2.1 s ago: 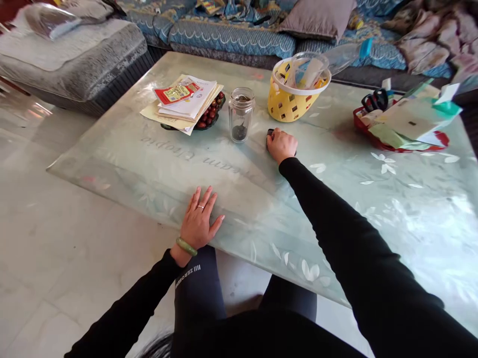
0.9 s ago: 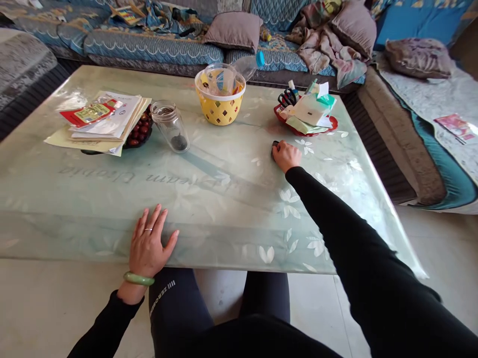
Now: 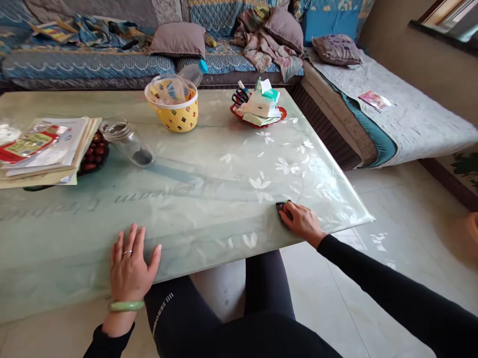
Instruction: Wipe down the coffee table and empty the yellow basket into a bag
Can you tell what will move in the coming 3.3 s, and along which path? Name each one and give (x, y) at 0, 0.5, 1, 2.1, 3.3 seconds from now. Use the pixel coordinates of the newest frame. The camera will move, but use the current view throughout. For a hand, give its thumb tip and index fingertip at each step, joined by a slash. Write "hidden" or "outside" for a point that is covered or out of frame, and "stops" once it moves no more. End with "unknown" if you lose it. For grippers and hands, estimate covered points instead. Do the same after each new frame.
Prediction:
green and gray cleaning cloth: (282, 209) (267, 146) (245, 179) (237, 148) (271, 209)
right hand: (280, 209)/(286, 213) (266, 146)/(269, 149) (247, 182)/(250, 183) (239, 151)/(241, 151) (269, 216)/(274, 218)

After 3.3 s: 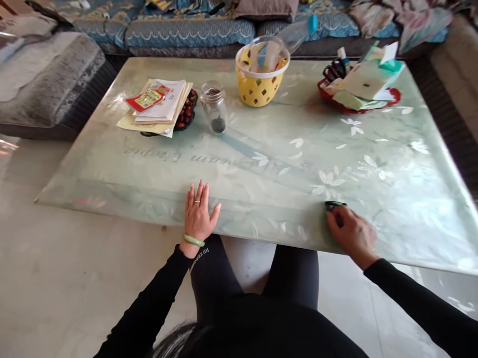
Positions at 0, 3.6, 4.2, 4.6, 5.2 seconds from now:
green and gray cleaning cloth: (335, 208) hidden (239, 218) (231, 224) (241, 238)
left hand: (219, 204)/(209, 184) (270, 247)/(265, 225) (266, 251)/(265, 229) (269, 259)/(264, 234) (233, 239)/(245, 221)

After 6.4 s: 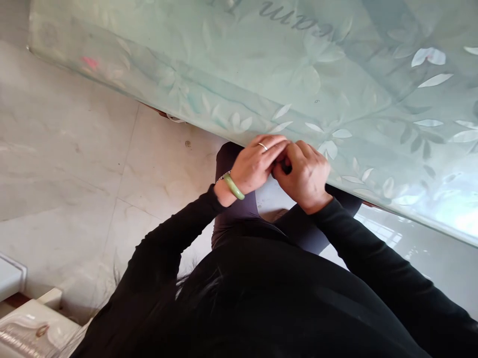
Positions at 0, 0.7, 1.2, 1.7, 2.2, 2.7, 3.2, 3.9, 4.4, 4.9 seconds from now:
green and gray cleaning cloth: (284, 165) (297, 169) (308, 174) (248, 143) (333, 167) (319, 162) (308, 157) (278, 152) stops
left hand: (278, 155)/(292, 146) (286, 162)/(302, 149) (300, 167)/(314, 153) (248, 145)/(257, 121) (263, 153)/(280, 147) (267, 152)/(281, 148) (266, 157)/(282, 147) (274, 148)/(272, 149) (271, 146)/(274, 148) (269, 145)/(274, 147)
right hand: (286, 162)/(284, 165) (294, 165)/(293, 168) (305, 170)/(306, 175) (250, 144)/(247, 142) (326, 181)/(329, 174) (312, 175)/(315, 168) (305, 170)/(305, 162) (271, 154)/(276, 154) (281, 157)/(284, 156) (283, 155)/(283, 154)

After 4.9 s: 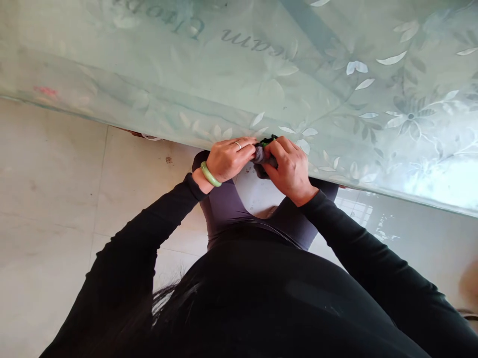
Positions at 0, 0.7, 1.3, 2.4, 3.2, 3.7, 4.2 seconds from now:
green and gray cleaning cloth: (264, 156) (294, 161) (280, 156) (383, 183) (323, 160) (421, 191) (424, 190)
left hand: (253, 151)/(257, 152) (253, 151)/(251, 154) (251, 147)/(249, 150) (280, 166)/(291, 154) (326, 160)/(318, 164) (333, 156)/(331, 161) (335, 152)/(330, 157)
right hand: (266, 158)/(267, 157) (290, 165)/(291, 164) (279, 162)/(276, 162) (377, 184)/(384, 188) (322, 159)/(316, 161) (424, 190)/(419, 194) (427, 190)/(423, 191)

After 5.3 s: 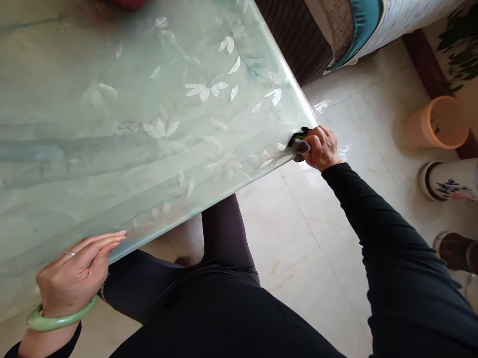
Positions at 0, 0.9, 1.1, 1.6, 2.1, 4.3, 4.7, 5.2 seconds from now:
green and gray cleaning cloth: (300, 144) (327, 165) (312, 156) (276, 163) (323, 139) (249, 177) (232, 185) (240, 183)
clear plastic table cover: (142, 119) (72, 130) (54, 136) (55, 139) (78, 126) (44, 134) (35, 135) (42, 143)
left hand: (110, 241)/(124, 237) (110, 230)/(121, 231) (111, 228)/(124, 231) (112, 228)/(125, 229) (113, 227)/(125, 228) (117, 229)/(129, 229) stops
right hand: (294, 147)/(300, 145) (363, 150)/(344, 156) (332, 149)/(324, 152) (276, 160)/(276, 161) (319, 140)/(316, 139) (263, 164)/(262, 160) (239, 177)/(241, 175) (242, 178)/(244, 175)

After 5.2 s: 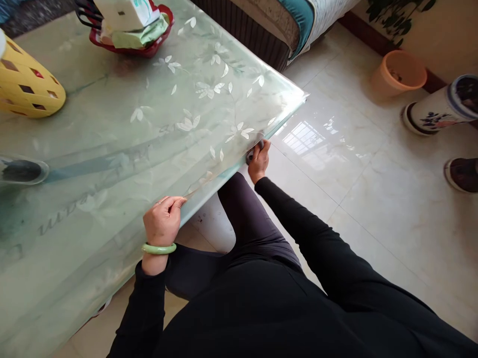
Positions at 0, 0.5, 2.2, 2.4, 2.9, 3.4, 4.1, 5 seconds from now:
green and gray cleaning cloth: (255, 150) (258, 148) (292, 115) (250, 154) (252, 160) (248, 162) (189, 216) (192, 211)
clear plastic table cover: (131, 139) (129, 137) (131, 144) (120, 152) (122, 162) (145, 164) (156, 174) (136, 189)
left hand: (179, 198)/(185, 202) (180, 199)/(186, 202) (180, 198)/(186, 203) (181, 199)/(187, 202) (181, 196)/(181, 207) stops
right hand: (256, 144)/(255, 145) (260, 139)/(260, 140) (274, 120)/(272, 111) (242, 160)/(242, 144) (246, 169)/(240, 157) (243, 174)/(236, 176) (200, 227)/(179, 246) (193, 229)/(177, 250)

